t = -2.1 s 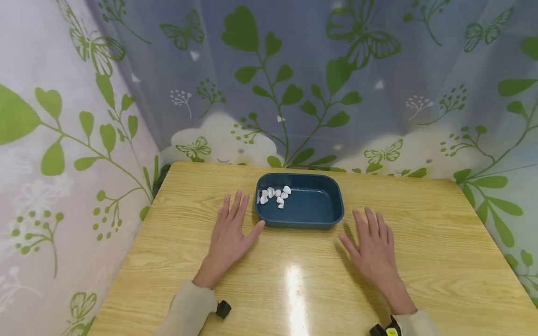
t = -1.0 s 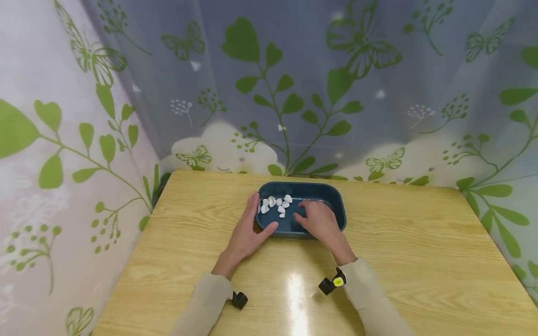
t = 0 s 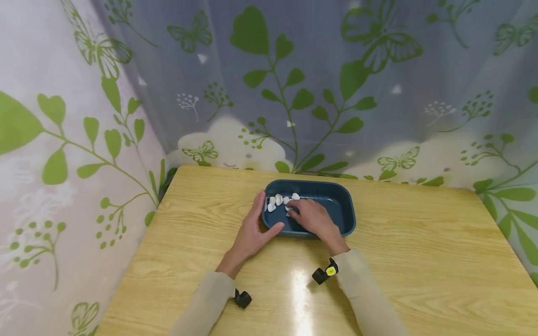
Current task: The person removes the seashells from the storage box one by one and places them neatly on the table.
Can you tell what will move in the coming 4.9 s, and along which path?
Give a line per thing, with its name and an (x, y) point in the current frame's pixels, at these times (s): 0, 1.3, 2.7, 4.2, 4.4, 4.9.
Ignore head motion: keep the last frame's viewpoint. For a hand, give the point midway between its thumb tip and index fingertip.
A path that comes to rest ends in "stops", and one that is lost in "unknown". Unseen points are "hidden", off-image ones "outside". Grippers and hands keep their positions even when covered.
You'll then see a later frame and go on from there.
right hand: (286, 207) (291, 213) stops

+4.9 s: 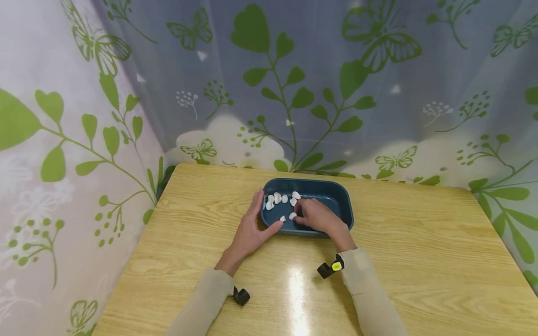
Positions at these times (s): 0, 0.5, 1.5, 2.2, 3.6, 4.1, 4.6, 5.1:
white seashell: (293, 216) (293, 216) (294, 216) (295, 222) (284, 247) (276, 257) stops
right hand: (292, 214) (292, 215) (294, 213) (296, 221) (284, 245) (279, 253) stops

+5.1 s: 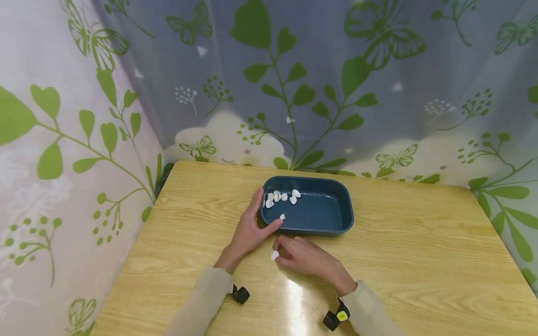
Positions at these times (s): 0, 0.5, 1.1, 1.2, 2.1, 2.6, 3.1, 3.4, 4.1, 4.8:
white seashell: (296, 193) (296, 193) (296, 193) (296, 193) (296, 193) (296, 193) (296, 195) (299, 199) (307, 206) (309, 210)
right hand: (276, 250) (279, 249) (293, 228) (295, 221) (298, 190) (295, 193) (295, 195) (298, 200) (307, 210) (306, 208)

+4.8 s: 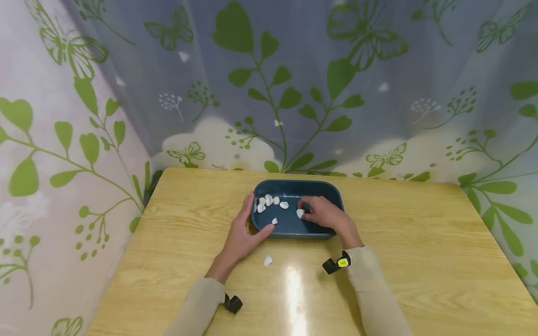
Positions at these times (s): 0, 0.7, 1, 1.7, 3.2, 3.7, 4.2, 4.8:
white seashell: (300, 213) (299, 215) (297, 216) (293, 216) (289, 252) (284, 259) stops
right hand: (298, 211) (297, 214) (296, 214) (293, 214) (290, 249) (285, 255) stops

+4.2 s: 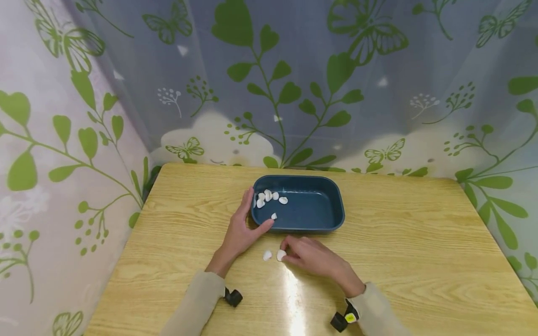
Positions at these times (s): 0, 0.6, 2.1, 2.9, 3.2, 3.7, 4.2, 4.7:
white seashell: (283, 200) (283, 200) (283, 200) (283, 200) (283, 201) (285, 205) (290, 209) (289, 212)
right hand: (282, 250) (281, 251) (288, 202) (283, 201) (283, 202) (284, 204) (288, 206) (287, 209)

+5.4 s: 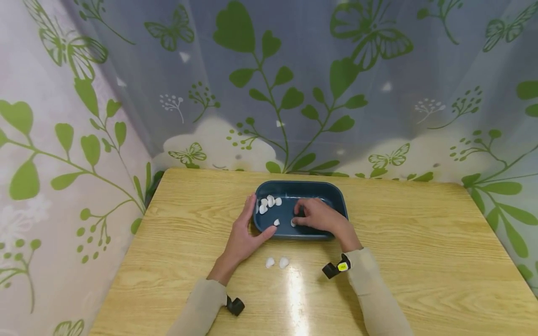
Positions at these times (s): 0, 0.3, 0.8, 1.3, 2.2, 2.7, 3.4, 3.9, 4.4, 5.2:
white seashell: (293, 222) (293, 221) (294, 220) (293, 220) (292, 217) (295, 219) (300, 233) (299, 248) (296, 260) (296, 263)
right hand: (293, 216) (293, 218) (293, 218) (292, 218) (293, 214) (294, 217) (299, 231) (299, 245) (295, 256) (296, 257)

